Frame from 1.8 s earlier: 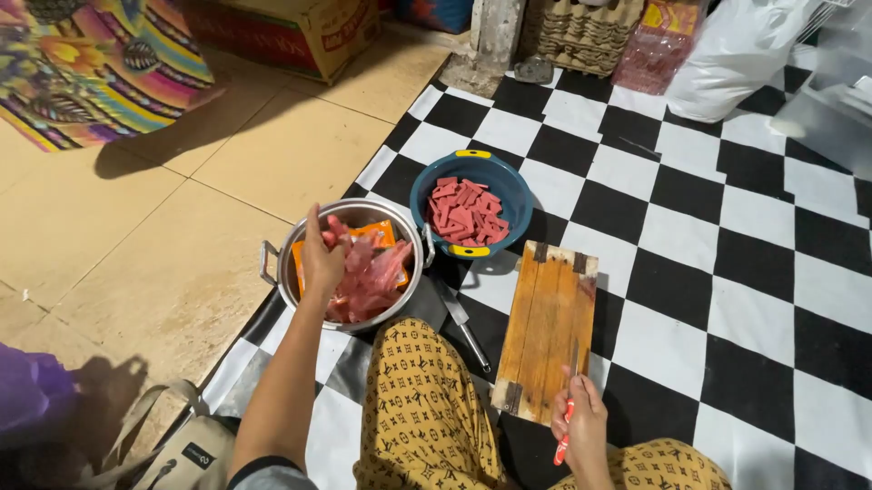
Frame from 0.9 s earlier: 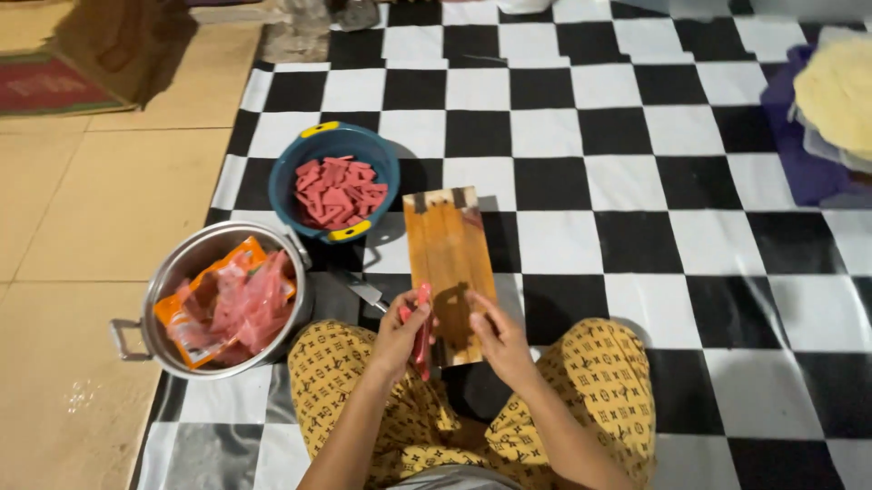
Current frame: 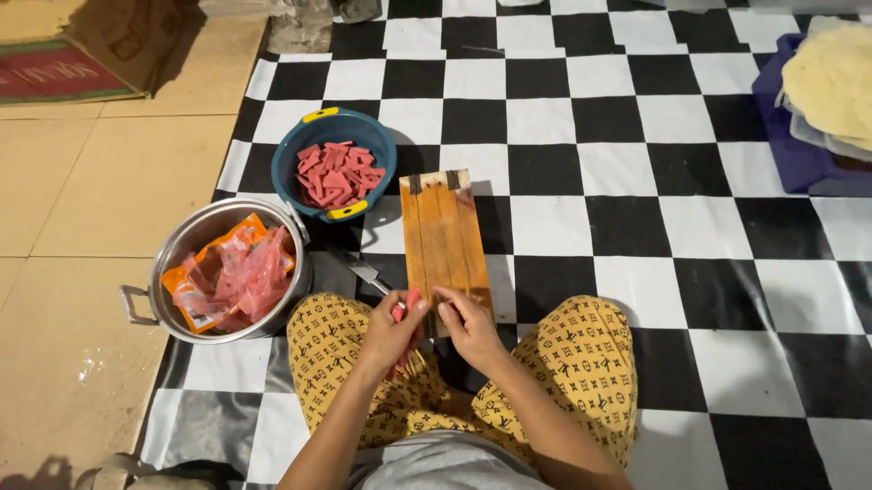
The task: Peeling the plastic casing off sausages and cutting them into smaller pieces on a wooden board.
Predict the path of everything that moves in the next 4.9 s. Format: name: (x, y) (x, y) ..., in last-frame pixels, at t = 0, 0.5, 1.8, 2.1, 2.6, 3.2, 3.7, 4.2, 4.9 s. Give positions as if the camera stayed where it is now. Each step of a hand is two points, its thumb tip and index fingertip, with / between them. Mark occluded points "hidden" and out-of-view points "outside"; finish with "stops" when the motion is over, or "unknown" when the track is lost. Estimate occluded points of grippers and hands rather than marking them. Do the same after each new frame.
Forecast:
red-handled knife: hidden (498, 349) (477, 368) (476, 366) (475, 366) (476, 373) (482, 365) stops
pink sausage: (411, 306) (419, 305) (426, 297) (424, 296) (428, 296) (423, 293) (428, 298) (433, 298) (430, 290)
left hand: (425, 303)/(418, 302) (429, 321)/(420, 293) (426, 314)/(427, 287) (427, 307)/(427, 284) (428, 305)/(428, 283) (418, 295)/(419, 281) (419, 302)/(428, 294) (421, 300)/(428, 294) (434, 289)/(446, 282)

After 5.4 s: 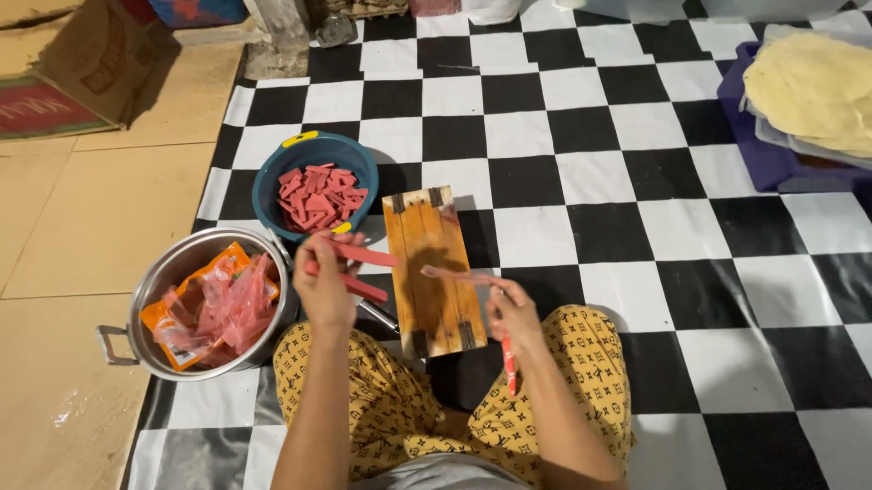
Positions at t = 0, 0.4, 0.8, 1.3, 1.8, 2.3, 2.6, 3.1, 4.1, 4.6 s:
red-handled knife: (507, 351) (498, 358) (501, 360) (505, 363) (509, 366) (474, 376) (470, 378) (470, 383) (474, 382) (482, 387)
pink sausage: (360, 253) (410, 256) stops
pink sausage: (349, 282) (400, 293) (400, 300) (414, 311) (419, 318) (411, 310) (414, 312) (416, 313) (416, 308) (420, 315)
translucent pink sausage casing: (458, 275) (439, 284) (448, 293) stops
left hand: (312, 234)/(325, 234) (408, 236)/(402, 248) (396, 254)/(398, 268) (422, 320)/(418, 307) (424, 330)/(420, 314) (420, 320)/(417, 304) (423, 321)/(418, 303) (423, 320)/(420, 301) (411, 309)/(414, 303) (413, 315)/(419, 313)
right hand: (496, 288)/(490, 278) (465, 301)/(457, 289) (454, 315)/(458, 309) (438, 321)/(427, 298) (435, 331)/(426, 306) (444, 314)/(432, 297) (435, 320)/(425, 302) stops

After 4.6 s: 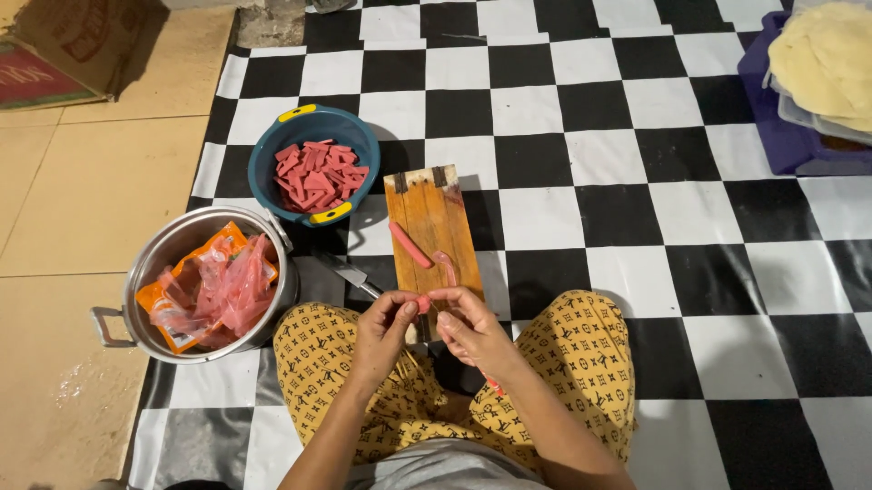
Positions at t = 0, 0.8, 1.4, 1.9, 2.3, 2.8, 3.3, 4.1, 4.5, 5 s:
red-handled knife: (488, 378) (485, 378) (508, 355) (512, 353) (514, 305) (497, 313) (474, 312) (439, 207) (432, 209) (446, 208)
pink sausage: (410, 245) (410, 245) (410, 245) (410, 245) (420, 244) (424, 214) (394, 200) (389, 202) (393, 202) (405, 198)
pink sausage: (422, 304) (419, 305) (348, 258) (413, 229) (430, 239) (429, 209) (407, 190) (396, 195) (396, 197) (405, 192)
left hand: (416, 303)/(422, 301) (430, 312)/(431, 296) (301, 250)/(307, 240) (394, 211)/(395, 206) (409, 250)/(419, 223) (425, 220)/(415, 209) (396, 224)/(373, 190) (387, 224)/(365, 200) (389, 218)/(371, 202) (407, 207)/(396, 189)
right hand: (442, 313)/(431, 295) (441, 311)/(433, 297) (477, 287)/(472, 279) (478, 284)/(476, 279) (523, 252)/(500, 252) (509, 264)/(486, 270) (451, 276)/(456, 253) (433, 215)/(440, 210) (426, 215)/(435, 210) (442, 215)/(449, 208)

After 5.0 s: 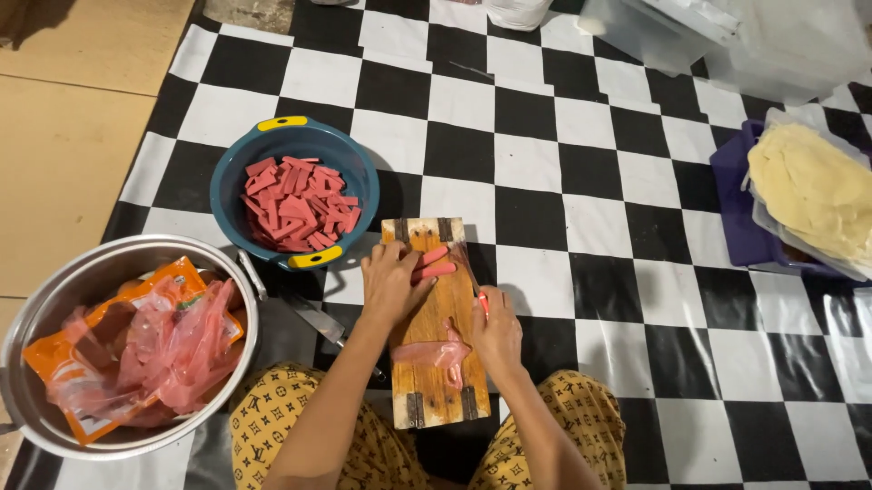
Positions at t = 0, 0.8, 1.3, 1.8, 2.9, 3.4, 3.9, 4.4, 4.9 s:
red-handled knife: (480, 293) (479, 295) (440, 301) (440, 303) (442, 302) (443, 303) (442, 303) (440, 302) (432, 297)
left hand: (430, 281)/(419, 257) (433, 289)/(421, 252) (349, 290)/(352, 280) (396, 298)/(380, 273) (402, 305)/(369, 271) (402, 305)/(371, 273) (402, 306)/(370, 274) (401, 305)/(370, 273) (414, 302)/(384, 261)
right hand: (476, 302)/(481, 292) (474, 302)/(476, 312) (435, 315)/(448, 324) (437, 314)/(450, 323) (438, 315)/(452, 323) (437, 315)/(451, 324) (438, 315)/(452, 324) (438, 314)/(451, 323) (436, 318)/(444, 320)

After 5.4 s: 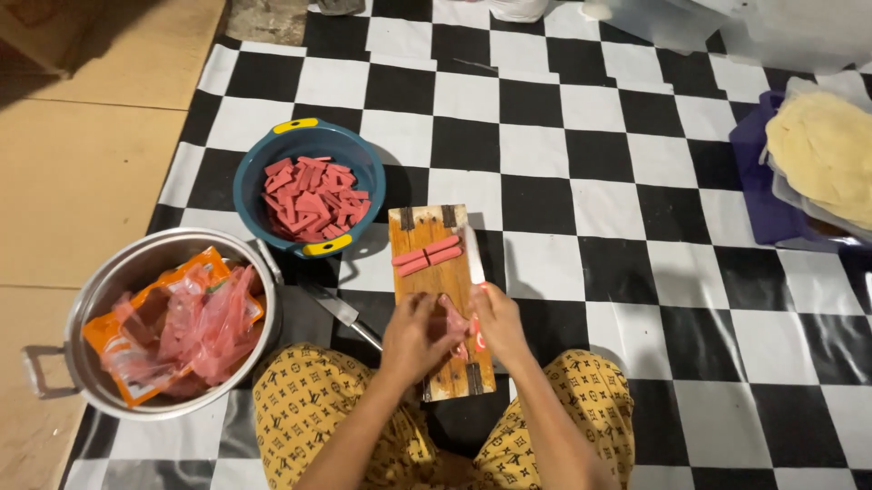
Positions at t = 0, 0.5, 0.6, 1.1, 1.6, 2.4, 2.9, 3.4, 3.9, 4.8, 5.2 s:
red-handled knife: (477, 279) (497, 324) (500, 327) (506, 327) (493, 318) (480, 323) (461, 341) (453, 349) (446, 348) (454, 350) (445, 346)
pink sausage: (429, 261) (429, 261) (429, 261) (429, 261) (439, 268) (431, 305) (441, 319) stops
translucent pink sausage casing: (458, 331) (364, 325) (261, 312) hidden hidden hidden hidden hidden hidden hidden hidden
translucent pink sausage casing: (444, 325) (348, 328) (242, 318) hidden hidden hidden hidden hidden hidden hidden hidden
left hand: (460, 339)/(436, 296) (362, 323)/(360, 313) (257, 305)/(248, 298) (207, 298)/(170, 298) (427, 275)/(429, 269) (444, 314)/(433, 310) (434, 318)/(430, 317) (434, 320)/(432, 323) (436, 321)/(431, 321) (432, 320)/(430, 319) (429, 320)/(429, 318)
right hand: (472, 289)/(466, 309) (498, 324)/(487, 342) (500, 326)/(491, 346) (498, 336)/(494, 336) (501, 331)/(483, 333) (485, 340)/(479, 332) (462, 360)/(468, 368) (454, 364)/(463, 366) (450, 363)/(458, 366) (457, 376)/(465, 383) (449, 366)/(457, 368)

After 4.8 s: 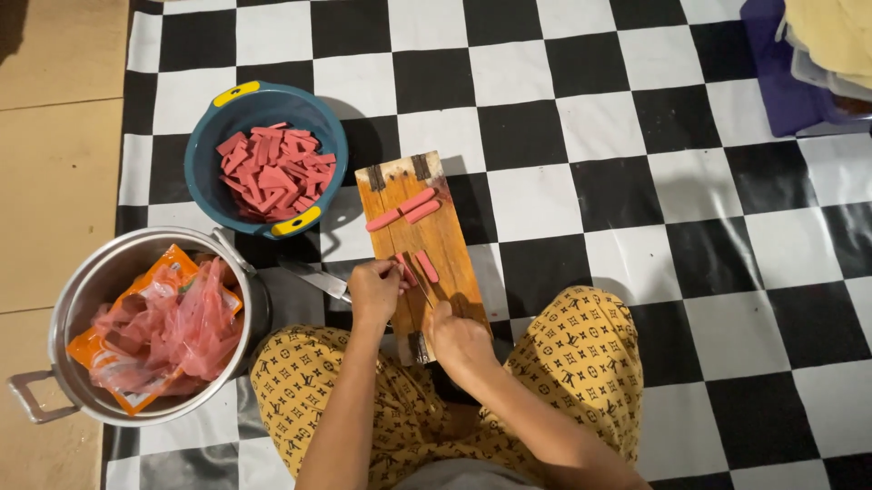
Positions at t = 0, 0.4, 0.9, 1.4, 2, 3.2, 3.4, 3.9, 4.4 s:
pink sausage: (406, 269) (405, 269) (406, 269) (407, 266) (419, 268) (433, 264) stops
pink sausage: (383, 220) (383, 220) (383, 220) (383, 220) (383, 220) (403, 264) stops
left hand: (399, 269)/(398, 267) (396, 269)/(397, 267) (396, 270)/(395, 266) (413, 285)/(401, 264) (414, 282)/(400, 259) (399, 269)/(396, 270) stops
right hand: (433, 319)/(443, 324) (423, 311)/(434, 311) (427, 312)/(434, 310) (433, 306)/(434, 305) (441, 320)/(448, 328) (431, 302)/(441, 307) (427, 307)/(437, 312) stops

